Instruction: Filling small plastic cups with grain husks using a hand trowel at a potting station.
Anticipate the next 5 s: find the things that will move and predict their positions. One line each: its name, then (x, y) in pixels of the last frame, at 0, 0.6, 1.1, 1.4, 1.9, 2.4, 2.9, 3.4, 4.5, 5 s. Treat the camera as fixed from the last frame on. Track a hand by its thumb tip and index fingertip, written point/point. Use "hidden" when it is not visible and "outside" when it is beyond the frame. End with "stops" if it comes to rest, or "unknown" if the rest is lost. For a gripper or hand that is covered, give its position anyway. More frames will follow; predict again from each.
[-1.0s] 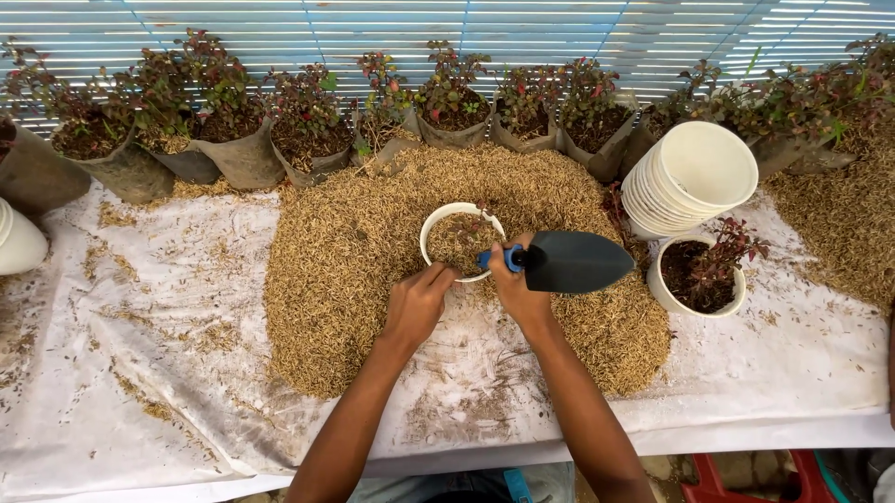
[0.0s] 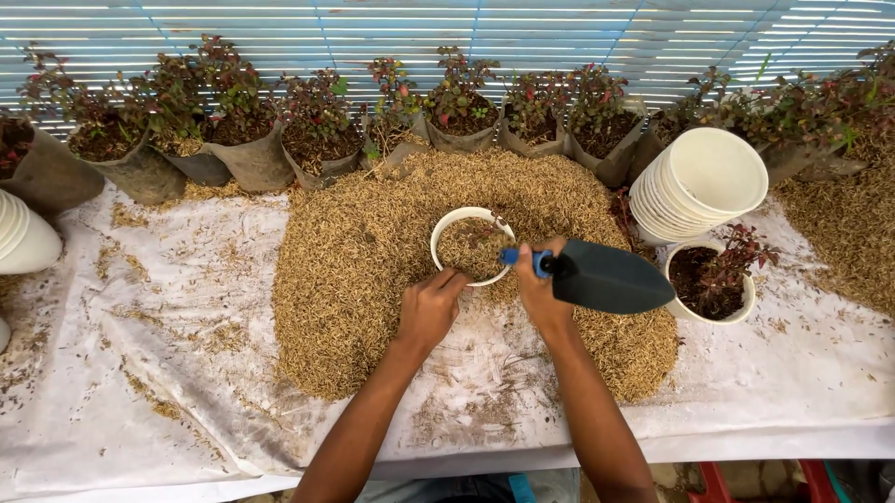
hand trowel with dark blade and blue handle: (587, 274) (576, 263) (574, 233) (559, 211) (570, 226) (570, 243) (575, 251) (585, 253) (575, 249) (556, 260)
left hand: (452, 281)/(468, 287) (452, 279)/(470, 286) (454, 280)/(471, 285) (454, 280)/(471, 287) (456, 281)/(470, 286) (455, 284)/(471, 287) (460, 284)/(471, 288) (464, 285)/(469, 291) (475, 288)/(475, 289) (484, 295)/(479, 286)
right hand: (523, 247)/(525, 261) (512, 240)/(518, 250) (510, 227)/(518, 232) (500, 211)/(503, 214) (508, 215)/(512, 223) (504, 236)/(514, 242) (511, 243)/(522, 249) (517, 240)/(526, 251) (505, 244)/(520, 265) (495, 254)/(507, 276)

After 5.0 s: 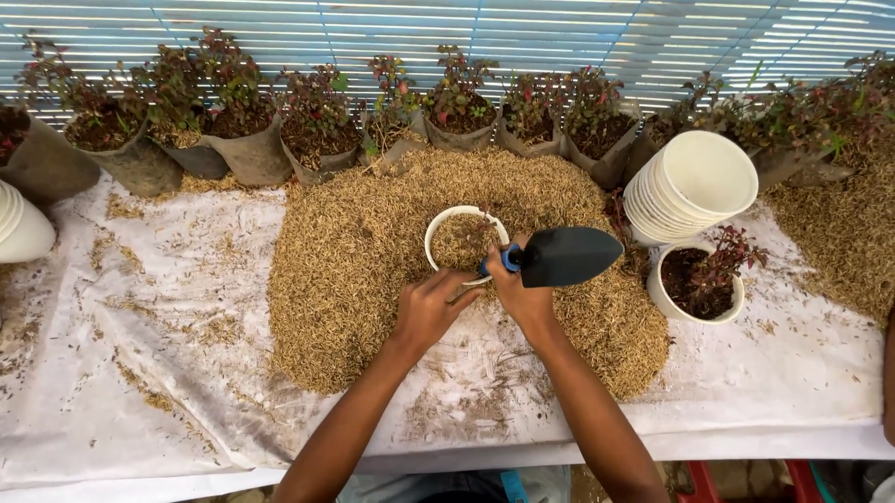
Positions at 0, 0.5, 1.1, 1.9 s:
hand trowel with dark blade and blue handle: (551, 257) (565, 232) (555, 216) (598, 243)
left hand: (480, 290)/(474, 281) (496, 283)/(460, 206) (496, 286)/(461, 215) (487, 279)/(454, 202)
right hand: (491, 250)/(502, 271) (503, 235)/(512, 245) (496, 211)/(494, 216) (533, 218)/(534, 222)

